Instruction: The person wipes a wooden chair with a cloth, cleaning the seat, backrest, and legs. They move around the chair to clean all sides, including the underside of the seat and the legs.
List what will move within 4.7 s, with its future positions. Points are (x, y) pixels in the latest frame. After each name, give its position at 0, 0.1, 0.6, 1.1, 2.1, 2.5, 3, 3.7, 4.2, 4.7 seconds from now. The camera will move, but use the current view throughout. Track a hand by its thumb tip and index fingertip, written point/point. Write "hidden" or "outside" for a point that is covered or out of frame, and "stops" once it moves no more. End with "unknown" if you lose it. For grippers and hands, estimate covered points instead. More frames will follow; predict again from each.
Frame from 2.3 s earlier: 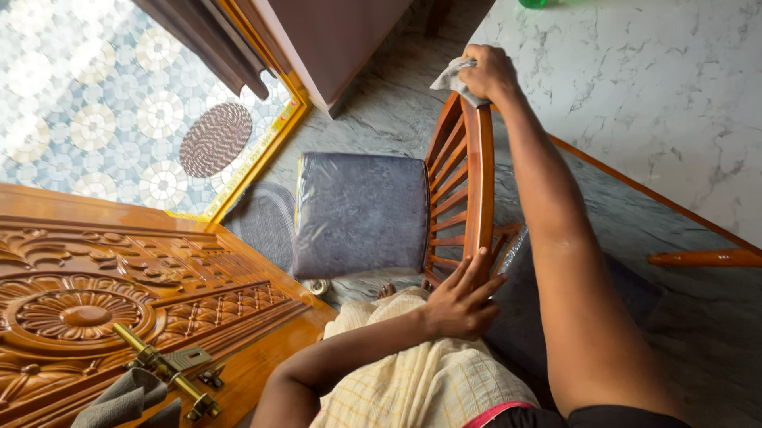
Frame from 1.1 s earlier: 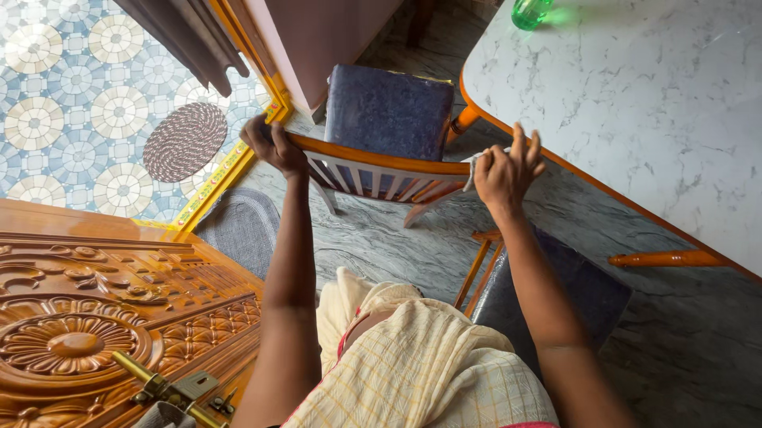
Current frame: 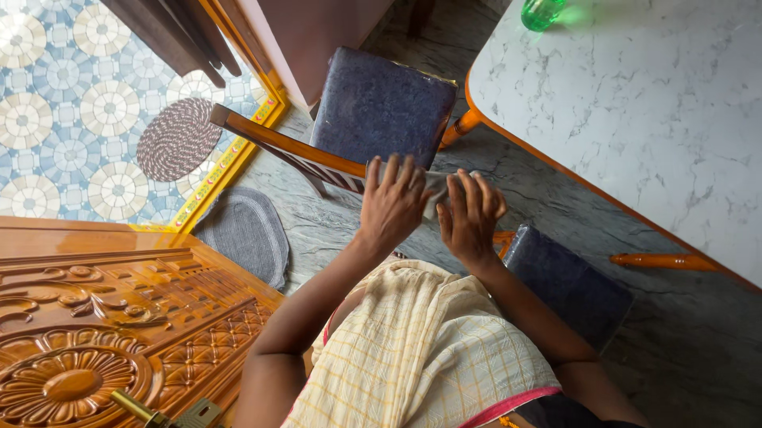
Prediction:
grey cleaning cloth: (435, 190) (429, 187) (330, 158) (229, 105) (339, 151) (268, 123) (427, 198) (293, 162) (396, 195) (359, 187)
left hand: (433, 191)/(419, 169) (439, 190)/(426, 166) (335, 166)/(316, 140) (239, 132)/(226, 100) (328, 173)/(325, 141) (271, 150)/(237, 123) (412, 230)/(411, 199) (274, 168)/(261, 147) (380, 215)/(383, 194) (326, 197)/(330, 177)
right hand: (440, 204)/(451, 177) (439, 196)/(447, 170) (345, 179)/(347, 149) (248, 132)/(243, 102) (347, 178)/(353, 149) (250, 149)/(227, 118) (438, 219)/(428, 198) (303, 165)/(268, 151) (425, 211)/(408, 195) (380, 197)/(366, 185)

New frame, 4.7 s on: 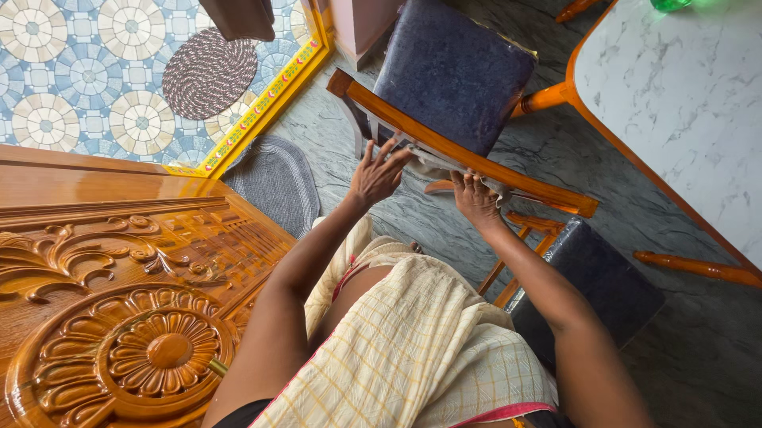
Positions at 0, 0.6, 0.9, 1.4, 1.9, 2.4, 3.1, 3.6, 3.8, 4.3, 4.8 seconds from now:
grey cleaning cloth: (443, 166) (460, 176) (456, 175) (464, 180) (471, 182) (425, 156) (402, 140) (375, 119) (367, 85) (525, 167) (527, 170)
left hand: (403, 172)/(412, 152) (443, 183)/(440, 170) (442, 180)/(441, 183) (455, 174)/(454, 164) (457, 177)/(460, 163) (410, 157)/(408, 140) (369, 123)/(364, 106) (352, 125)/(327, 95) (362, 98)/(323, 60) (512, 188)/(518, 147) (514, 183)/(520, 151)
right hand: (460, 179)/(456, 167) (472, 189)/(469, 182) (475, 196)/(466, 177) (480, 205)/(471, 185) (470, 193)/(467, 173) (433, 173)/(432, 164) (407, 155)/(389, 129) (380, 133)/(360, 113) (386, 125)/(372, 97) (515, 183)/(549, 162) (539, 172)/(545, 167)

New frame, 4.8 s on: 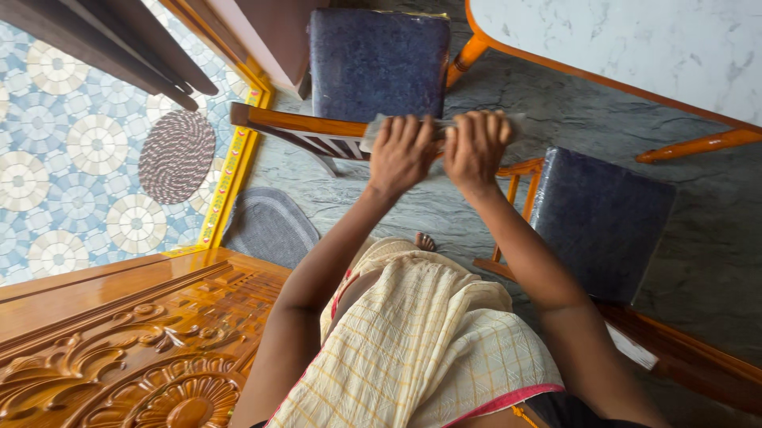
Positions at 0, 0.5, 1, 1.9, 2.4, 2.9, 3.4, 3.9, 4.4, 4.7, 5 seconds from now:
wooden chair with blue seat: (376, 97) (376, 97) (376, 97) (376, 97) (376, 97) (376, 97) (376, 97) (395, 116) (447, 139) (442, 144) (442, 144)
grey cleaning cloth: (441, 128) (331, 133) (335, 135) (407, 134) (265, 115) (472, 116) (375, 130) (396, 145) (491, 174) (428, 189) (394, 195)
left hand: (436, 146)/(427, 114) (308, 124)/(273, 91) (271, 127)/(275, 120) (381, 155)/(371, 118) (253, 120)/(235, 98) (460, 150)/(450, 115) (369, 146)/(346, 112) (385, 166)/(367, 144) (482, 194)/(481, 189) (418, 193)/(425, 201) (356, 196)/(358, 203)
right hand: (449, 126)/(456, 119) (341, 110)/(346, 87) (383, 130)/(388, 129) (442, 155)/(447, 133) (277, 132)/(299, 116) (470, 138)/(490, 115) (382, 150)/(401, 125) (414, 139)/(426, 142) (510, 158)/(517, 169) (418, 187)/(448, 202) (404, 204)/(418, 218)

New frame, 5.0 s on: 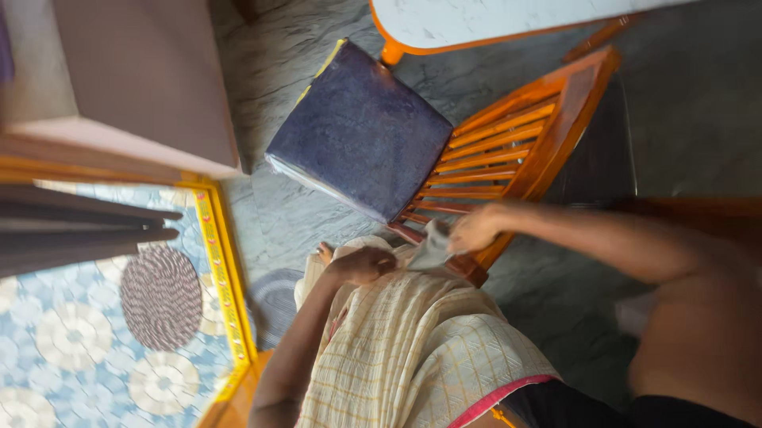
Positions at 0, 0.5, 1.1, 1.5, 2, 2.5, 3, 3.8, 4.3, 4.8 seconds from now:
grey cleaning cloth: (432, 246) (461, 196) (494, 106) (480, 142) (489, 148) (390, 148) (383, 159) (391, 156) (441, 112) (382, 185)
left hand: (401, 269)/(400, 268) (345, 298)/(353, 302) (294, 221)/(299, 213) (358, 147)/(360, 144) (425, 167)/(439, 156) (382, 133)/(390, 126) (369, 165)/(383, 154) (370, 172)/(385, 160) (416, 123)/(429, 109) (368, 196)/(381, 183)
right hand: (450, 252)/(464, 253) (499, 188)/(500, 193) (500, 135)/(505, 117) (504, 154)/(504, 158) (472, 163)/(473, 148) (399, 158)/(411, 155) (379, 159)/(377, 165) (379, 171)/(396, 163) (425, 114)/(440, 106) (374, 190)/(390, 187)

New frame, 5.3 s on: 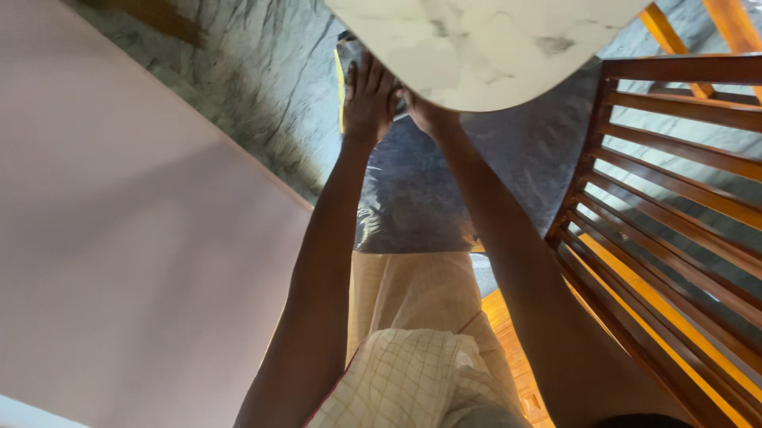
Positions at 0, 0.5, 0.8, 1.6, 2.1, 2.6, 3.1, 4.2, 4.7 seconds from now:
grey cleaning cloth: (387, 89) (394, 230) (381, 84) (398, 182) (426, 166) (489, 181) (513, 216) (398, 94) (381, 167)
left hand: (399, 91)/(389, 61) (388, 257)/(386, 232) (377, 124)/(372, 90) (391, 204)/(383, 177) (420, 191)/(413, 163) (482, 195)/(482, 167) (510, 237)/(512, 209) (397, 102)/(390, 65) (369, 193)/(352, 165)
right hand: (406, 88)/(410, 74) (399, 254)/(394, 231) (381, 113)/(387, 80) (400, 203)/(406, 178) (429, 186)/(437, 159) (492, 193)/(506, 171) (515, 230)/(532, 210) (403, 99)/(421, 71) (371, 185)/(373, 157)

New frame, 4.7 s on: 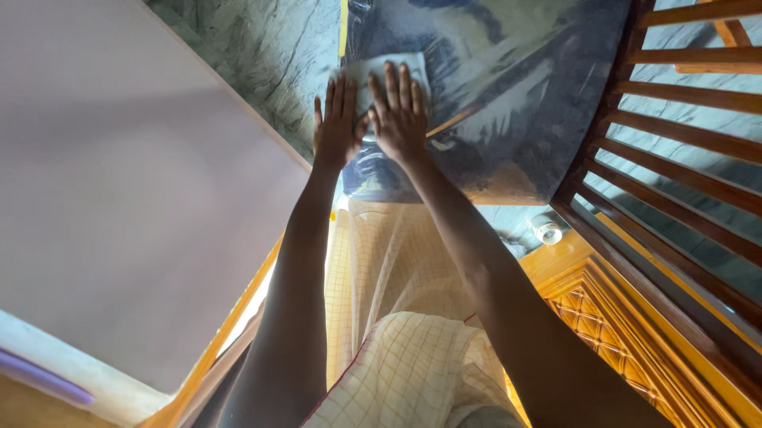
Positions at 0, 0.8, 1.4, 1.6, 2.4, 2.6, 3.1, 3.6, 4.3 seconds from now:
grey cleaning cloth: (381, 86) (532, 172) (373, 160) (409, 105) (530, 185) (540, 211) outside (597, 248) (601, 245)
left hand: (367, 115)/(349, 82) (515, 203)/(523, 177) (391, 193)/(356, 166) (424, 132)/(387, 100) (519, 209)/(537, 186) (534, 219)/(546, 202) (625, 420)/outside (598, 253)/(620, 238) (607, 264)/(618, 244)
right hand: (370, 108)/(373, 73) (516, 204)/(533, 182) (379, 187)/(375, 158) (419, 118)/(412, 89) (532, 211)/(548, 192) (549, 226)/(567, 210) (614, 339)/(634, 329) (569, 238)/(581, 230) (577, 235)/(590, 231)

